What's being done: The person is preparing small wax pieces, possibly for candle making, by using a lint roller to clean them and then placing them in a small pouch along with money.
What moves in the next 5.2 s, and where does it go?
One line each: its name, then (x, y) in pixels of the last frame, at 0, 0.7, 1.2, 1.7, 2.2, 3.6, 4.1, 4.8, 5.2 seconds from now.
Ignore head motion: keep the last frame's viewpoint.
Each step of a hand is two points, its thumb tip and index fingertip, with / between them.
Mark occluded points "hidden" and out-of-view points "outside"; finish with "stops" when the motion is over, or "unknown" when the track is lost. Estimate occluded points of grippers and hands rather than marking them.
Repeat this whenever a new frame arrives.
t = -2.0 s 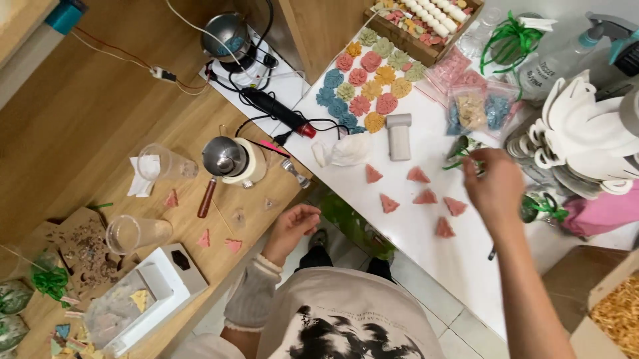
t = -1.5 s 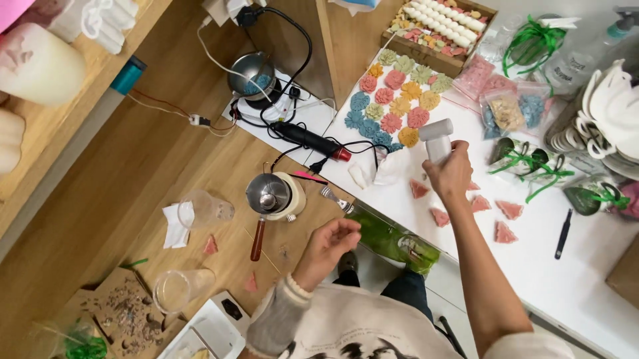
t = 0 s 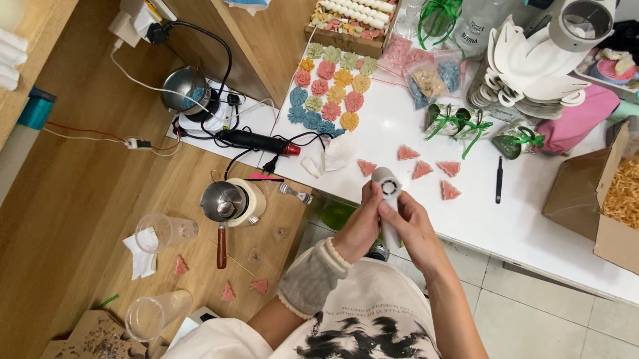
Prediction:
grey handheld mini blower: (388, 202) (437, 214) (442, 202) (446, 160) (430, 160) (473, 178) (482, 184) (467, 153) (485, 131)
pink triangular wax piece: (406, 153) (406, 153) (406, 153) (406, 153) (406, 153) (406, 153) (406, 153) (429, 129) (425, 126)
left hand: (367, 186)/(391, 181) (361, 192)/(372, 191) (357, 169)/(368, 172) (388, 125)/(422, 127) (386, 122)/(424, 124) (420, 163)/(425, 167) (400, 170)/(400, 144) (426, 144)/(432, 117) (405, 115)/(430, 110)
right hand: (389, 200)/(379, 193) (437, 211)/(426, 201) (426, 203)/(443, 195) (434, 170)/(470, 155) (420, 173)/(452, 155) (451, 191)/(457, 174) (464, 195)/(475, 181) (456, 161)/(471, 136) (462, 152)/(476, 122)

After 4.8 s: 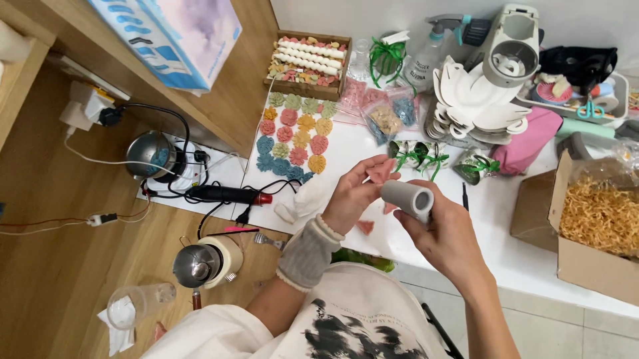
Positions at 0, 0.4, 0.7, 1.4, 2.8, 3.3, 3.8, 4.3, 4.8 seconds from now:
grey handheld mini blower: (410, 200) (421, 183) (416, 188) (434, 185) (408, 193) (410, 193) (408, 190) (400, 188) (353, 184)
pink triangular wax piece: (380, 172) (373, 172) (379, 171) (384, 173) (375, 177) (375, 178) (372, 176) (368, 175) (325, 177)
left hand: (380, 185)/(383, 158) (354, 162)/(379, 154) (357, 160)/(383, 152) (365, 166)/(389, 154) (359, 172)/(378, 156) (364, 194)/(381, 157) (363, 187)/(378, 155) (362, 182)/(376, 155) (322, 180)/(333, 157)
right hand: (403, 207)/(415, 181) (405, 201)/(414, 171) (407, 201)/(416, 169) (420, 203)/(431, 172) (398, 206)/(407, 176) (404, 206)/(411, 175) (401, 205)/(409, 173) (399, 201)/(402, 167) (351, 200)/(352, 168)

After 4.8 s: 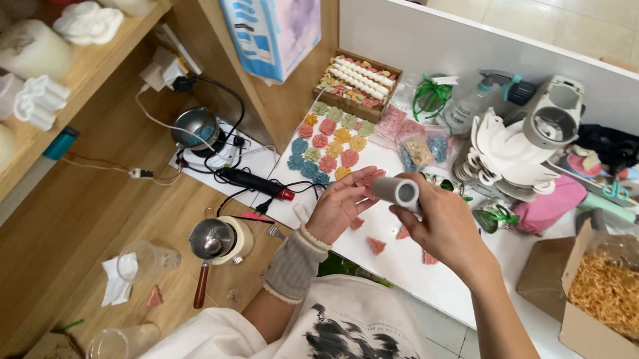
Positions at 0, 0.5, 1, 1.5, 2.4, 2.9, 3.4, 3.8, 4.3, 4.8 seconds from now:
grey handheld mini blower: (397, 193) (353, 191) (425, 212) (452, 220) (417, 215) (435, 220) (432, 219) (440, 209) stops
pink triangular wax piece: (365, 184) (323, 188) (386, 198) (410, 203) (389, 192) (397, 196) stops
left hand: (361, 187)/(375, 169) (317, 194)/(327, 174) (375, 201)/(391, 184) (400, 202)/(418, 190) (379, 191)/(394, 182) (386, 193)/(401, 183) (387, 194)/(402, 186) stops
right hand: (393, 208)/(399, 180) (351, 206)/(351, 178) (420, 227)/(426, 198) (443, 233)/(452, 205) (411, 228)/(416, 200) (429, 233)/(435, 202) (430, 233)/(432, 203) (433, 225)/(438, 194) (431, 224)/(436, 195) (428, 228)/(433, 202)

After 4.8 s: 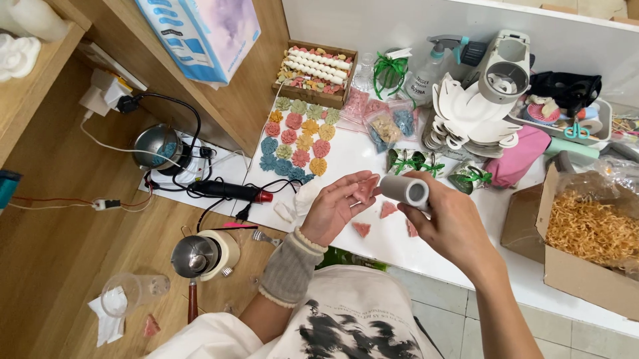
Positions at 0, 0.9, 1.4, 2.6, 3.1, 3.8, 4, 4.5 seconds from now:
grey handheld mini blower: (407, 193) (387, 198) (411, 202) (465, 232) (404, 190) (374, 195) (376, 200) (383, 192)
pink triangular wax piece: (387, 209) (387, 209) (387, 209) (387, 209) (367, 186) (352, 179) stops
left hand: (353, 186)/(369, 175) (346, 184)/(361, 174) (374, 205)/(378, 179) (396, 215)/(397, 188) (370, 210)/(372, 167) (342, 196)/(354, 160) (343, 196)/(357, 159) (346, 192)/(356, 157)
right hand: (400, 212)/(400, 184) (388, 212)/(389, 182) (406, 215)/(408, 185) (454, 241)/(465, 221) (397, 208)/(400, 179) (374, 206)/(372, 178) (379, 211)/(376, 181) (381, 202)/(382, 172)

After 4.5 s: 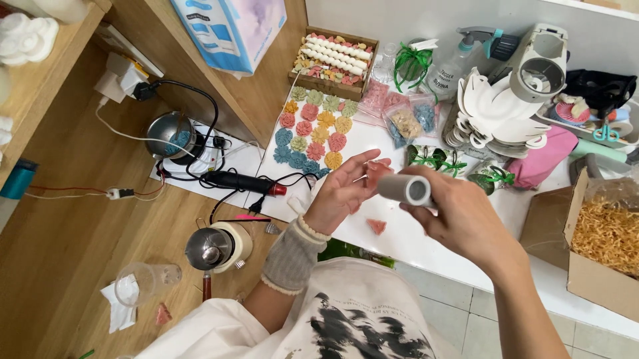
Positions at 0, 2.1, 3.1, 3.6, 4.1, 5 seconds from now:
grey handheld mini blower: (407, 191) (410, 216) stops
pink triangular wax piece: (376, 175) (388, 186) stops
pink zippered pouch: (541, 158) (541, 158) (546, 147) (575, 133) outside outside
left hand: (367, 189)/(378, 153) (381, 195)/(381, 185) (550, 182)/(559, 139) (582, 152)/(548, 122) outside outside/(626, 100)

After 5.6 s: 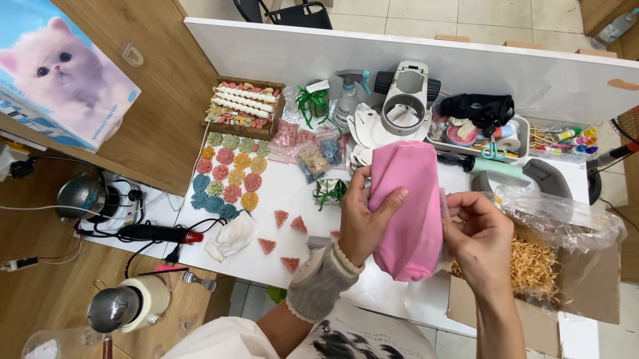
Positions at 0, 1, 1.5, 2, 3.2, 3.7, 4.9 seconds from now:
grey handheld mini blower: (318, 245) (318, 245) (318, 245) (318, 245) (318, 245) (326, 260) (260, 266)
pink triangular wax piece: (267, 245) (267, 245) (267, 245) (267, 245) (267, 245) (267, 245) (233, 247)
pink zippered pouch: (405, 209) (381, 223) (380, 229) (357, 195) (453, 177) stops
left hand: (404, 193)/(390, 175) (373, 179)/(383, 173) (377, 188)/(386, 183) (334, 147)/(343, 140) (245, 249)/(250, 248) (279, 263)/(265, 237) (239, 260)/(241, 232)
right hand: (435, 219)/(437, 203) (411, 220)/(420, 180) (414, 203)/(408, 174) (397, 278)/(396, 268) (366, 232)/(366, 205) (310, 280)/(333, 280) (244, 289)/(247, 265)

